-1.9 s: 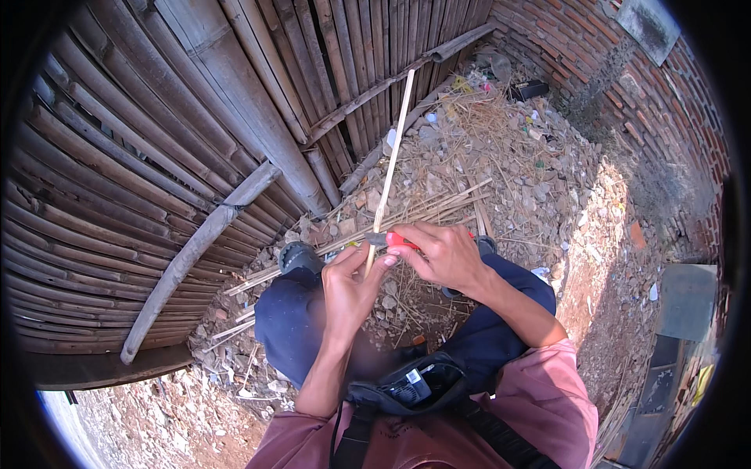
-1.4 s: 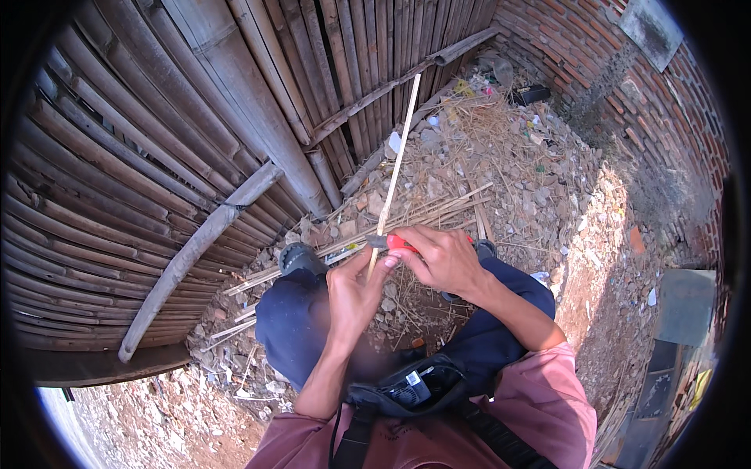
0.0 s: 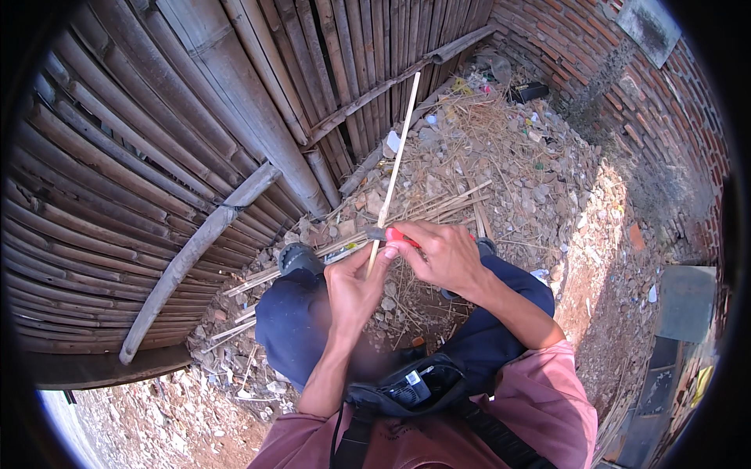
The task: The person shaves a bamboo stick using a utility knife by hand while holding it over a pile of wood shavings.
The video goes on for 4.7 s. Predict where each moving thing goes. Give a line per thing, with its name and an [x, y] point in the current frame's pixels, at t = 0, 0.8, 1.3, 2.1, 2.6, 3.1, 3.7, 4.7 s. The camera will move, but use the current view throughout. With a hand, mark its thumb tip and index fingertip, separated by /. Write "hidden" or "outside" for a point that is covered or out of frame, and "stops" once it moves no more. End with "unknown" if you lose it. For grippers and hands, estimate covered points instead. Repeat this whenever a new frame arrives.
red utility knife: [401, 237] [403, 235] [404, 234] [399, 237] [398, 234] [409, 222] [400, 238] [397, 237]
left hand: [390, 249]/[382, 240] [392, 250]/[396, 255] [375, 244]/[389, 246] [388, 250]/[386, 246] [387, 246]/[388, 250] [384, 246]/[384, 255] [383, 249]/[387, 248] [389, 251]/[383, 240]
right hand: [396, 247]/[397, 229] [398, 244]/[399, 231] [397, 244]/[400, 228] [393, 247]/[392, 228] [395, 239]/[394, 221] [402, 230]/[402, 212] [395, 247]/[394, 230] [393, 247]/[391, 228]

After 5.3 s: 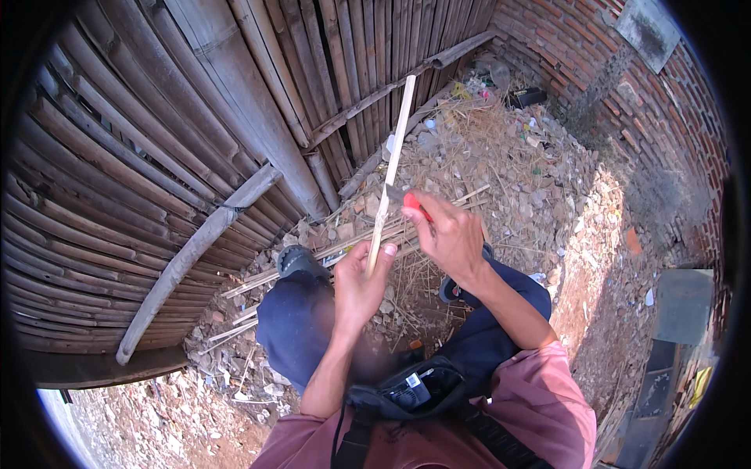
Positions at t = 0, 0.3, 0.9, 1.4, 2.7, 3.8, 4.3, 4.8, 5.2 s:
red utility knife: [415, 205] [422, 217] [394, 238] [392, 233] [404, 232] [406, 232] [411, 215] [408, 231] [406, 233]
left hand: [390, 247]/[389, 249] [392, 254]/[389, 259] [383, 246]/[378, 257] [380, 241]/[373, 261] [389, 246]/[380, 250] [386, 239]/[375, 245] [388, 231]/[375, 246] [394, 238]/[380, 242] [390, 238]/[374, 236]
right hand: [414, 209]/[418, 194] [416, 220]/[417, 206] [390, 246]/[388, 232] [392, 240]/[389, 222] [404, 239]/[397, 230] [399, 231]/[397, 229] [403, 218]/[403, 215] [398, 236]/[395, 230] [399, 236]/[393, 233]

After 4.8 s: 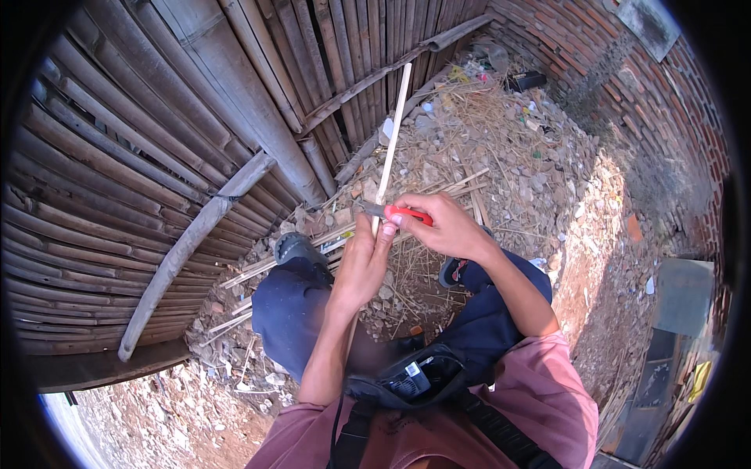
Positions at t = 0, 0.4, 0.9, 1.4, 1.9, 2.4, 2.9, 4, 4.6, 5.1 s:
red utility knife: [406, 215] [403, 217] [399, 215] [402, 216] [397, 207] [399, 214] [397, 208] [402, 206] [405, 202] [401, 200]
left hand: [391, 222]/[377, 226] [386, 222]/[370, 221] [382, 223]/[367, 218] [384, 223]/[367, 226] [380, 215]/[367, 225] [382, 220]/[369, 234] [377, 213]/[368, 233] [384, 210]/[380, 224] [386, 212]/[380, 234] [389, 223]/[377, 242]
right hand: [395, 220]/[392, 214] [396, 220]/[391, 216] [396, 213]/[395, 215] [391, 215]/[388, 217] [388, 205]/[388, 208] [389, 211]/[388, 219] [384, 204]/[385, 205] [390, 204]/[390, 207] [396, 207]/[393, 201] [396, 203]/[397, 190]

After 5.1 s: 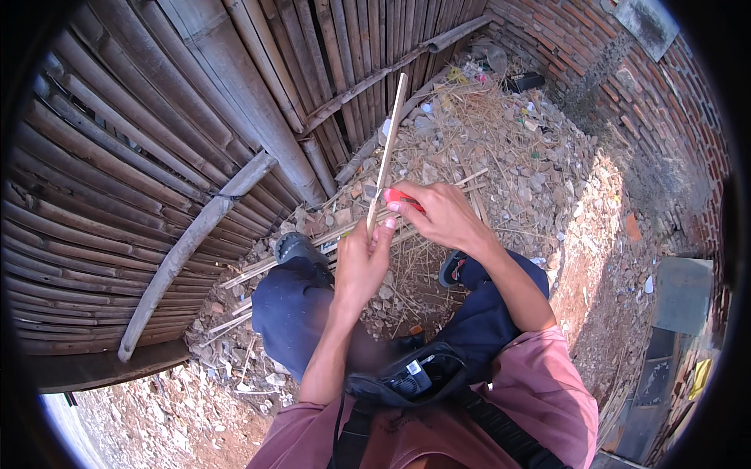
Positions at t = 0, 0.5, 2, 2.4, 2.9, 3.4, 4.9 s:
long pale bamboo stick: [374, 204] [387, 226] [384, 221] [383, 220] [384, 223] [379, 222] [377, 211]
red utility knife: [404, 198] [482, 119] [408, 218] [416, 212] [415, 215] [402, 236] [401, 227]
left hand: [393, 221]/[380, 240] [401, 242]/[388, 255] [380, 235]/[395, 247] [388, 238]/[392, 245] [391, 241]/[392, 241] [398, 249]/[390, 243] [391, 235]/[387, 239]
right hand: [399, 201]/[400, 188] [473, 116]/[477, 110] [401, 227]/[403, 211] [404, 221]/[406, 206] [407, 223]/[413, 211] [400, 244]/[400, 230] [396, 234]/[399, 222]

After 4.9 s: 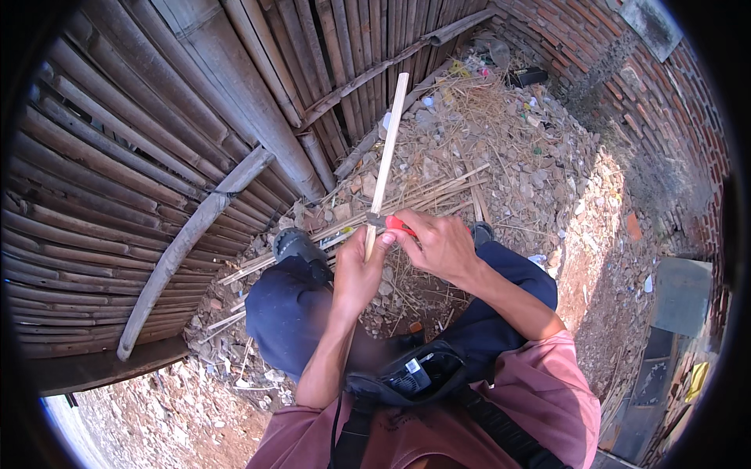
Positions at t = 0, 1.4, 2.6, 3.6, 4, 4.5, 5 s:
long pale bamboo stick: [375, 209] [379, 214] [377, 226] [383, 246] [379, 257] [378, 247] [379, 229]
red utility knife: [400, 226] [412, 199] [470, 140] [416, 219] [416, 218] [445, 194] [404, 244]
left hand: [390, 234]/[385, 238] [393, 229]/[384, 252] [364, 239]/[376, 273] [382, 270]/[395, 275] [378, 296]/[392, 292] [375, 297]/[383, 296] [379, 269]/[382, 273]
right hand: [395, 233]/[398, 221] [403, 204]/[409, 196] [462, 145]/[460, 149] [392, 232]/[383, 222] [387, 236]/[369, 230] [432, 220]/[416, 193] [390, 263]/[393, 232]

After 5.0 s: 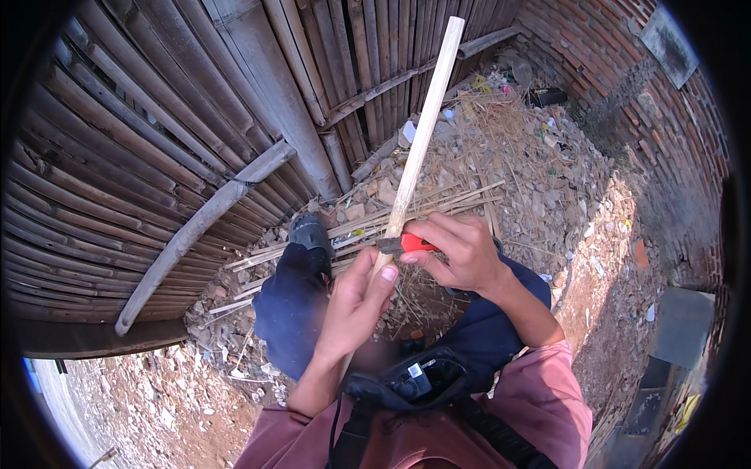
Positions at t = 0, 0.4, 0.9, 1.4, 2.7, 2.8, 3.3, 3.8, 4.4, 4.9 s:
long pale bamboo stick: [394, 227] [390, 227] [387, 228] [383, 226] [384, 228] [385, 227] [384, 220] [391, 208] [391, 201] [389, 196]
red utility knife: [417, 244] [409, 250] [407, 253] [407, 249] [408, 247] [408, 248] [409, 239] [420, 218] [418, 216] [412, 213]
left hand: [391, 265]/[393, 270] [406, 264]/[393, 255] [404, 266]/[396, 260] [404, 260]/[395, 258] [402, 261]/[400, 257] [400, 261]/[399, 259] [395, 248]/[386, 275] [391, 249]/[383, 277] [406, 242]/[395, 242] [405, 225]/[388, 238]
right hand: [402, 260]/[407, 231] [403, 262]/[402, 235] [403, 265]/[400, 238] [407, 258]/[401, 235] [401, 258]/[399, 234] [401, 258]/[398, 235] [401, 249]/[400, 223] [403, 230]/[409, 206] [407, 226]/[408, 201] [403, 222]/[405, 194]

